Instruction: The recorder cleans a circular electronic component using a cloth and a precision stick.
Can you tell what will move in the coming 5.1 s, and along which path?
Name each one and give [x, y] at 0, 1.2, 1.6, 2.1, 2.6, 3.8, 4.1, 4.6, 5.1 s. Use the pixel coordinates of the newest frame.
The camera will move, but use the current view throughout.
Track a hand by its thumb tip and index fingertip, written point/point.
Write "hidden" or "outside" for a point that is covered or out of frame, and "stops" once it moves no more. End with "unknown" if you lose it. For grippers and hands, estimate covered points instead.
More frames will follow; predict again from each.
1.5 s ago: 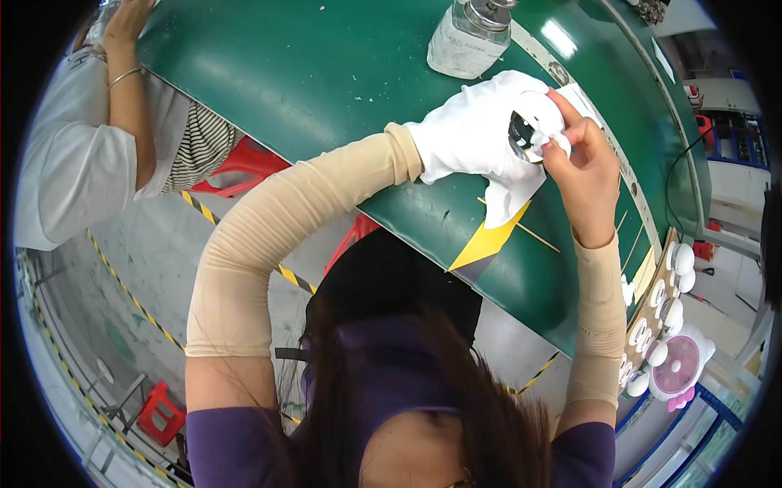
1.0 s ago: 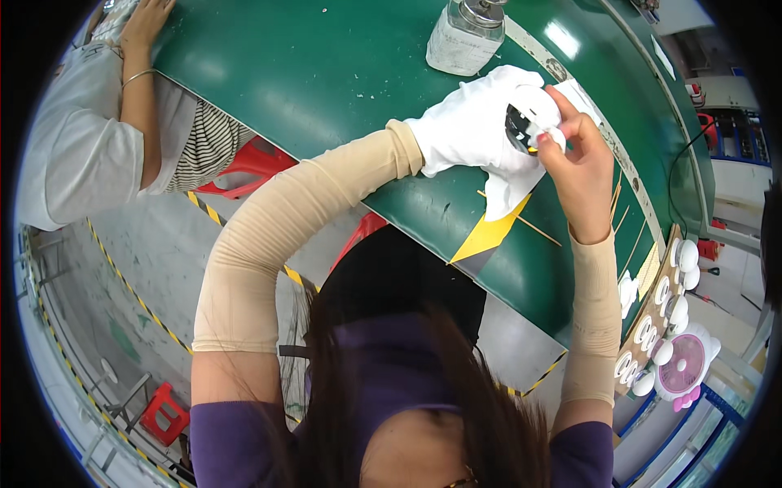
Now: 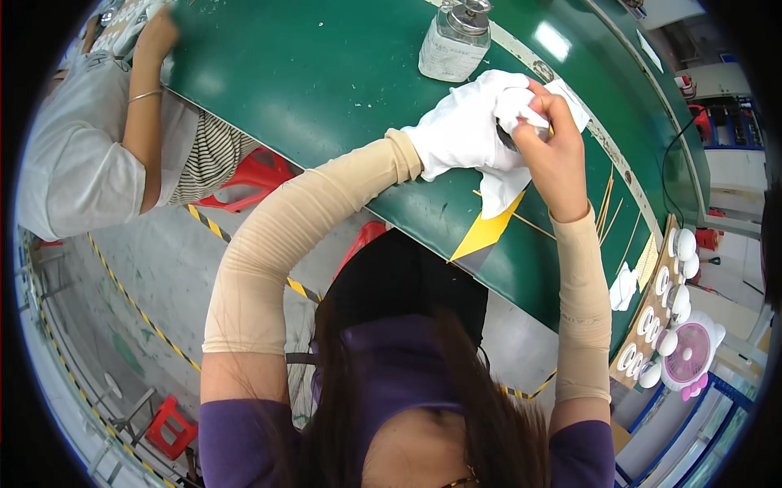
round white and black electronic component: [511, 120] [518, 127] [520, 129] [521, 130] [524, 132] [517, 145] [515, 144] [517, 138] [502, 135]
small white wiping cloth: [519, 109] [521, 150] [518, 155] [528, 153] [504, 150] [543, 128] [540, 133] [540, 122] [529, 142]
left hand: [526, 158]/[539, 104] [523, 177]/[534, 94] [528, 168]/[532, 107] [526, 169]/[539, 93] [512, 160]/[543, 105] [508, 184]/[540, 121] [509, 176]/[546, 129] [514, 176]/[542, 115] [495, 181]/[527, 107]
right hand: [515, 123]/[528, 111] [533, 148]/[534, 139] [535, 152]/[539, 142] [532, 158]/[539, 151] [498, 144]/[508, 142] [543, 128]/[539, 133] [537, 138]/[537, 136] [542, 124]/[535, 128] [532, 160]/[525, 140]

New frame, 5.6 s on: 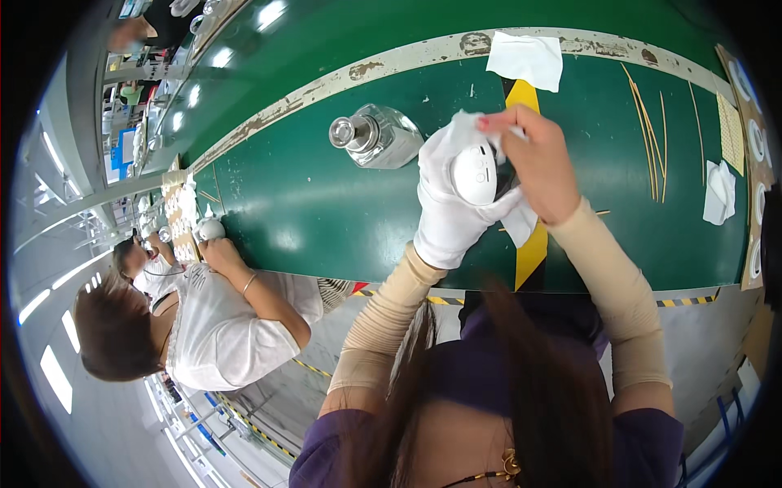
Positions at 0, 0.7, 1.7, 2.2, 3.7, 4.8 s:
small white wiping cloth: [470, 128] [473, 145] [499, 131] [493, 130] [497, 148] [513, 173]
left hand: [515, 188]/[459, 127] [512, 198]/[474, 137] [510, 205]/[467, 135] [507, 201]/[467, 132] [502, 196]/[464, 126] [498, 209]/[472, 137]
right hand: [486, 133]/[480, 123] [482, 150]/[486, 150] [497, 160]/[483, 126] [495, 156]/[496, 148] [493, 147]/[498, 149] [518, 161]/[523, 165]

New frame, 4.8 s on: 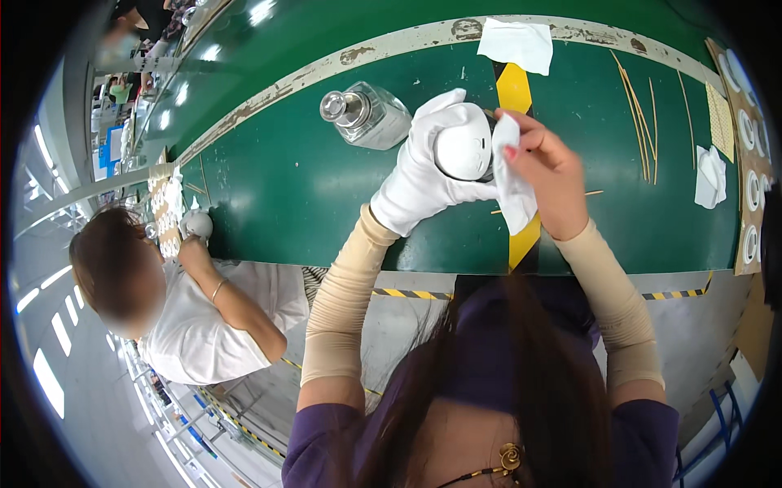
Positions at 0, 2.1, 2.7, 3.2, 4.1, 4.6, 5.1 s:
small white wiping cloth: [507, 152] [483, 115] [353, 94] [398, 68] [508, 128] [507, 154] [507, 134]
larger white backing cloth: [517, 210] [516, 195] [520, 187] [518, 190] [503, 202] stops
left hand: [492, 189]/[466, 114] [489, 176]/[460, 108] [497, 167]/[464, 90] [496, 166]/[460, 96] [494, 186]/[460, 111] stops
right hand: [512, 141]/[516, 144] [486, 123]/[501, 121] [348, 97]/[350, 84] [408, 75]/[399, 62] [498, 143]/[519, 145] [496, 157]/[520, 164] [500, 146]/[521, 153]

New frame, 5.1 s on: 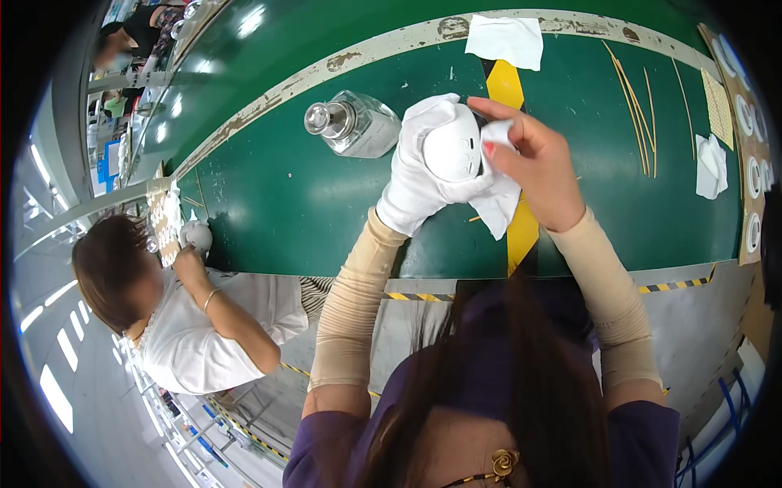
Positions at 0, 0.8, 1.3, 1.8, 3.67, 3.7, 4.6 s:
small white wiping cloth: [496, 137] [496, 126] [494, 128] [489, 113] [486, 105] [484, 104] [490, 152]
right hand: [491, 149]/[512, 155] [483, 141]/[508, 143] [487, 136]/[508, 145] [480, 128]/[498, 131] [480, 118]/[486, 123] [480, 115]/[486, 120] [480, 157]/[495, 159]

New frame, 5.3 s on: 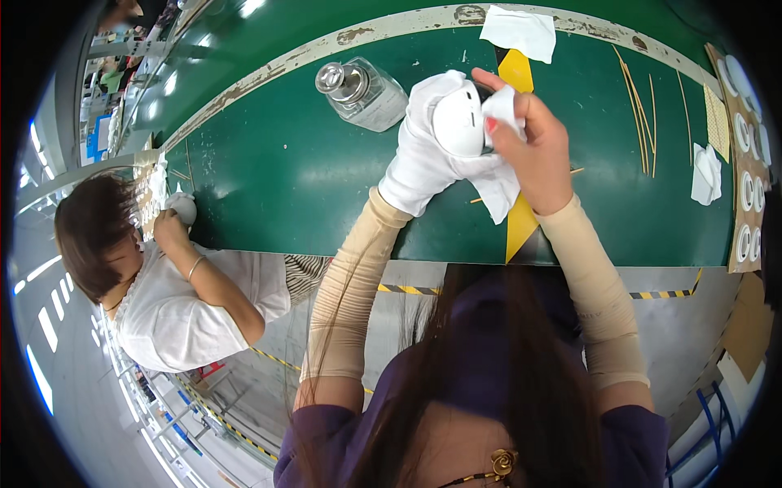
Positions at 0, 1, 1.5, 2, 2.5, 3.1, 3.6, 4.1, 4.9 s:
small white wiping cloth: [501, 112] [500, 121] [500, 128] [493, 112] [485, 101] [467, 81] [469, 83] [486, 113] [518, 71]
larger white backing cloth: [496, 190] [493, 188] [497, 190] [500, 181] [501, 180] [505, 177] [505, 177] [497, 179] [503, 169]
left hand: [497, 161]/[451, 82] [494, 159]/[458, 86] [495, 151]/[454, 81] [498, 142]/[442, 87] [494, 137]/[438, 90] [501, 137]/[428, 86] [504, 140]/[427, 89] [498, 143]/[422, 88] [505, 133]/[427, 75]
right hand: [487, 130]/[514, 129] [490, 133]/[515, 137] [485, 131]/[513, 134] [488, 131]/[504, 119] [483, 116]/[502, 107] [470, 100]/[490, 94] [467, 98]/[464, 92] [490, 135]/[501, 118] [513, 74]/[507, 65]

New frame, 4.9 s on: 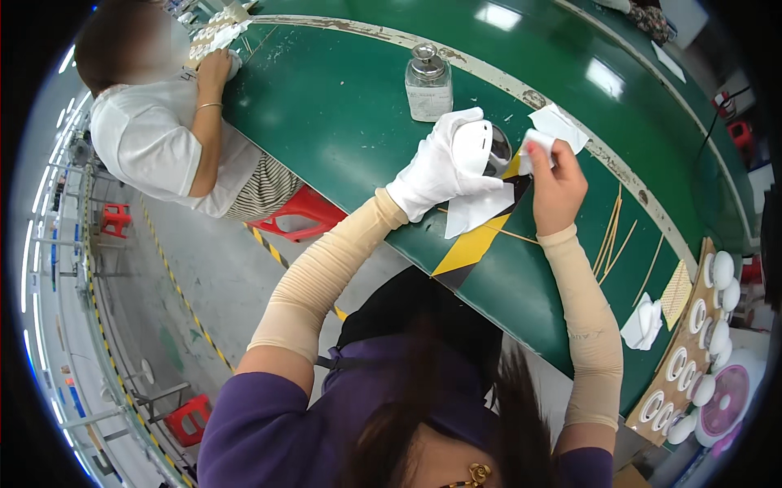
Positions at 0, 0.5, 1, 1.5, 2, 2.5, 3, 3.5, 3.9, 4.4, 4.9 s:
small white wiping cloth: [535, 149] [434, 49] [456, 65] [505, 154] [507, 144] [505, 161] [496, 168] [502, 169] [500, 163] [501, 137] [506, 150]
right hand: [531, 148]/[530, 141] [445, 53]/[444, 45] [455, 65]/[456, 57] [497, 158]/[503, 152] [498, 150]/[505, 151] [499, 158]/[506, 161] [490, 163]/[500, 164] [495, 163]/[504, 166] [492, 160]/[502, 161] [492, 141]/[501, 143] [502, 148]/[505, 147]

